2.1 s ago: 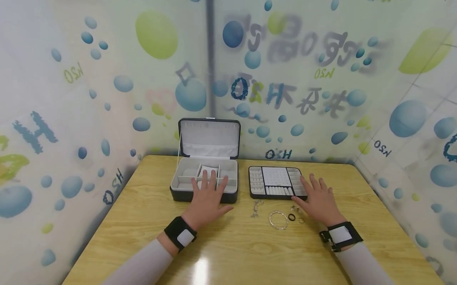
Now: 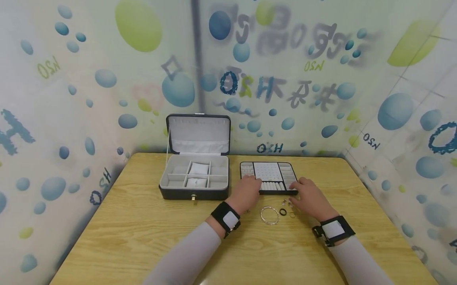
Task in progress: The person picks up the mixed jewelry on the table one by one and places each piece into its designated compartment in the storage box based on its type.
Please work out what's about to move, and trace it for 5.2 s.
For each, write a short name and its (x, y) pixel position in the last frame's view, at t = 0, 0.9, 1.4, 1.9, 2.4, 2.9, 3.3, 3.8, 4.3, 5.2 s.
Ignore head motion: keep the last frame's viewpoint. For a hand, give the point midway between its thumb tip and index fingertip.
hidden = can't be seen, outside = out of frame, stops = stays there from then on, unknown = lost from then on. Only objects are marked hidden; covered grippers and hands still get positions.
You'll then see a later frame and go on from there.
small silver earring: (290, 203) (290, 203) (290, 201) (290, 202) (291, 202) (290, 199) (293, 197) (294, 194) (295, 190) (291, 179)
right hand: (287, 194) (286, 203) (285, 204) (287, 204) (287, 201) (287, 198) (288, 196) (289, 190) (291, 183) (288, 176)

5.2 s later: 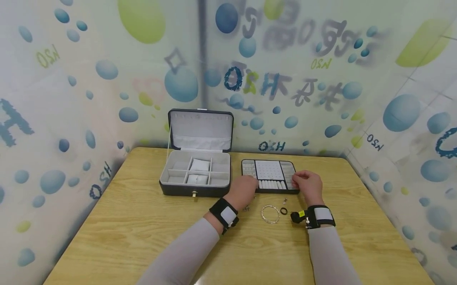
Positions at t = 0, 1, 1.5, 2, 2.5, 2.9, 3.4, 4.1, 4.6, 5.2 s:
small silver earring: (293, 178) (284, 174) stops
right hand: (290, 175) (280, 172) (279, 173) (278, 174) (277, 174) (277, 174) (277, 175) (277, 175) (278, 175) (282, 182)

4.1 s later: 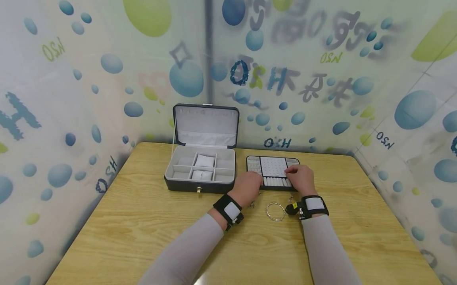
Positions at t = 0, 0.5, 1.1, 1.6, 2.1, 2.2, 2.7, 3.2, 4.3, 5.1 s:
right hand: (283, 172) (284, 173) (288, 180) (289, 186) (289, 191) (289, 193) (288, 196) stops

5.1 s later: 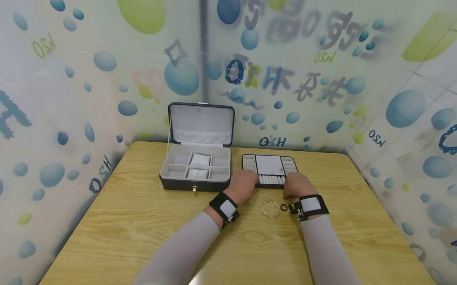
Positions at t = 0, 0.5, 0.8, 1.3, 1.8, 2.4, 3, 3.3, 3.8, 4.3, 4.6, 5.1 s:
small silver earring: (286, 197) (284, 194) (283, 192) (279, 185) (277, 177) (275, 174) (277, 171) (280, 170) (282, 170) (279, 170) (277, 170) (275, 170)
right hand: (285, 196) (281, 193) (280, 189) (276, 181) (274, 176) (272, 174) (274, 170) (277, 168) (279, 168) (276, 171) (274, 171) (273, 170)

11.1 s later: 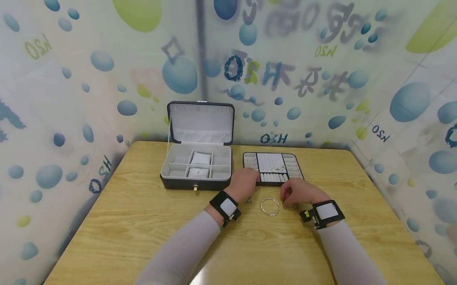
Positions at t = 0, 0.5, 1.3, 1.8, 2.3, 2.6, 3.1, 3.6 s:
black ring: (284, 203) (282, 203) (281, 202) (282, 200) (283, 191) (284, 187) (286, 181) (287, 178)
right hand: (279, 203) (279, 205) (278, 204) (279, 201) (279, 193) (281, 190) (282, 184) (283, 180)

